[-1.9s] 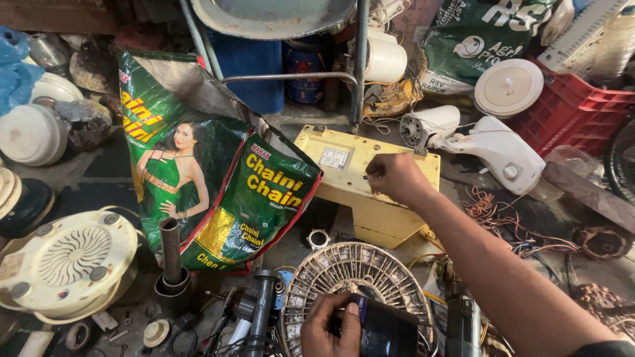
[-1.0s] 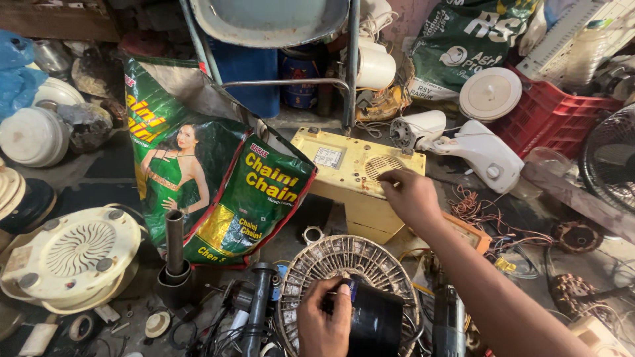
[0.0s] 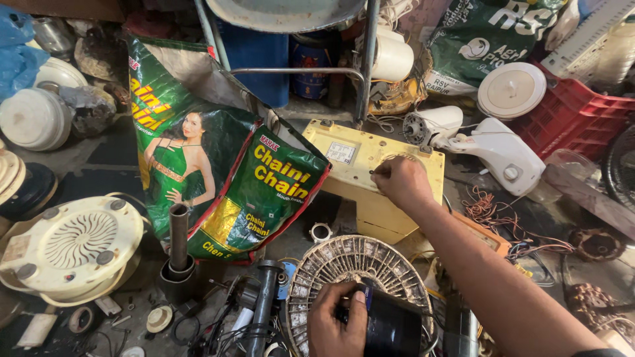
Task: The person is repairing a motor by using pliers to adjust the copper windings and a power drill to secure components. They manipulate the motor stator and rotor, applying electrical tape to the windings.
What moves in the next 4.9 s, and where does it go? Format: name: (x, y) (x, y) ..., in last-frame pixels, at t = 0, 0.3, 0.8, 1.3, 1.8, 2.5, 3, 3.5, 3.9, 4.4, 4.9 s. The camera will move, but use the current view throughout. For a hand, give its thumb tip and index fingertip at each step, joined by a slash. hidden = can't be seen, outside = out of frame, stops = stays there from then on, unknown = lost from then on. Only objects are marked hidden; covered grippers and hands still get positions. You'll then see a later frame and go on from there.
small metal nut: hidden hidden hidden hidden hidden hidden hidden hidden hidden (414, 219) (435, 249)
right hand: (375, 179)/(379, 175) (381, 171)/(385, 170) (385, 177)/(391, 178) (441, 225)/(436, 235) (450, 314)/(440, 312) (418, 310)/(417, 306) (439, 306)/(437, 305) (390, 180)/(392, 173) (397, 160)/(387, 158) (433, 230)/(409, 199) (449, 255)/(440, 247)

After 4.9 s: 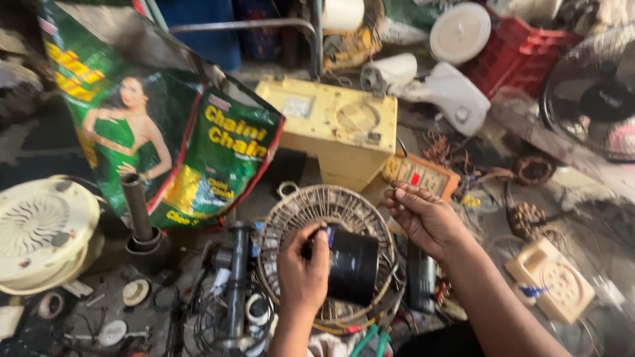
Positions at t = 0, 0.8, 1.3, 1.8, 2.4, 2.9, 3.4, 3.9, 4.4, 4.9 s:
small metal nut: (392, 188) (389, 240) hidden hidden hidden hidden hidden hidden hidden hidden
right hand: (404, 192)/(396, 186) (399, 243)/(395, 240) (387, 246)/(383, 244) (422, 252)/(399, 220) (447, 253)/(439, 246) (420, 189)/(413, 183) (339, 124)/(335, 116) (336, 128)/(338, 123) (336, 117)/(339, 115) (405, 237)/(398, 233)

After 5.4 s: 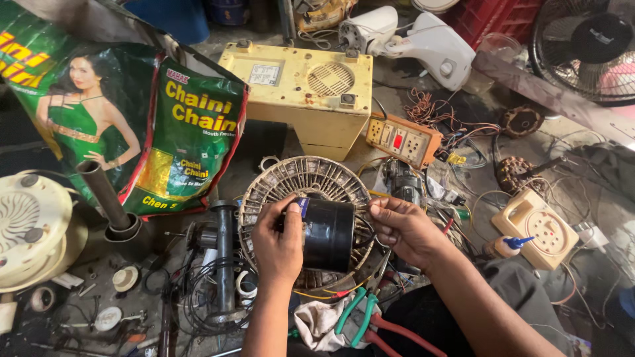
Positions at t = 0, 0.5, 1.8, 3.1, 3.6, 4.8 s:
right hand: (375, 208)/(373, 209) (373, 207)/(373, 205) (361, 238)/(359, 222) (356, 222)/(361, 227) (369, 212)/(374, 203) (394, 208)/(386, 202)

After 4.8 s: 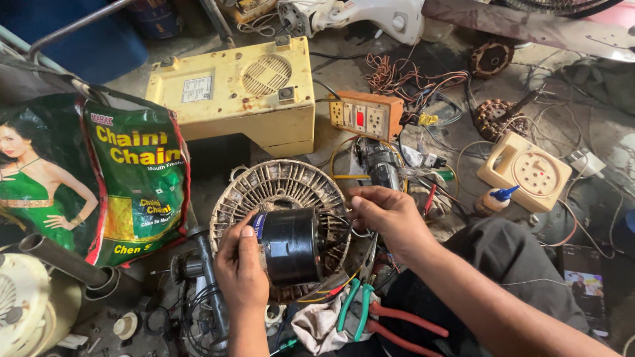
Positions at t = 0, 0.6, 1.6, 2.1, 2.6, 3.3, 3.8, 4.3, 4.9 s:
right hand: (358, 201)/(350, 196) (333, 217)/(330, 209) (331, 202)/(323, 191) (325, 206)/(317, 191) (330, 203)/(323, 189) (329, 202)/(319, 194) (325, 198)/(320, 185) (325, 203)/(314, 186) (316, 202)/(312, 181)

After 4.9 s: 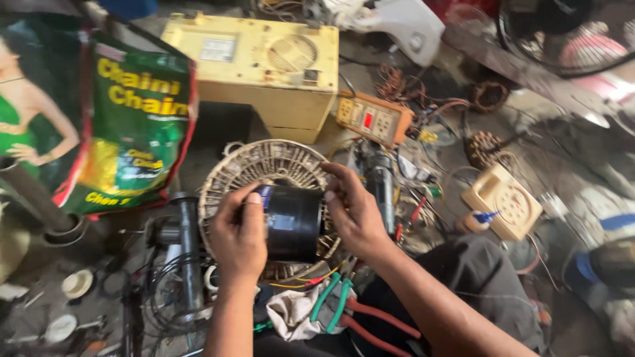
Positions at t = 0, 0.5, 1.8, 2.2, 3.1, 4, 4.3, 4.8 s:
black cylindrical motor: (290, 223) (286, 227) (284, 229) (283, 228) (284, 228) (288, 230) (303, 214) (305, 207)
red-handled pliers: (367, 321) (367, 321) (367, 321) (367, 321) (367, 321) (367, 321) (353, 314) (432, 303)
left hand: (254, 197)/(258, 187) (248, 199)/(253, 188) (225, 201)/(250, 187) (227, 200)/(251, 186) (237, 200)/(253, 188) (251, 205)/(251, 190) (331, 217)/(274, 173) (332, 209)/(286, 178)
right hand: (327, 183)/(324, 163) (328, 187)/(336, 203) (327, 191)/(321, 170) (327, 183)/(319, 168) (324, 185)/(318, 169) (362, 304)/(367, 295) (345, 317)/(353, 296) (469, 331)/(442, 312)

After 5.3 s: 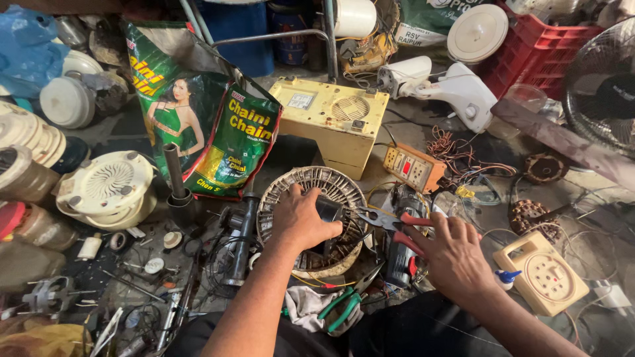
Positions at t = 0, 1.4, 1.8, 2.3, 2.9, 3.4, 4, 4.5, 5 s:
red-handled pliers: (399, 226) (380, 224) (381, 223) (383, 234) (383, 225) (381, 223) (382, 233) (385, 234) (379, 231)
right hand: (439, 255)/(403, 219) (414, 253)/(387, 217) (421, 252)/(392, 216) (414, 266)/(391, 233) (428, 258)/(405, 225) (418, 247)/(390, 216) (405, 254)/(382, 231) (420, 264)/(404, 245) (402, 252)/(398, 233)

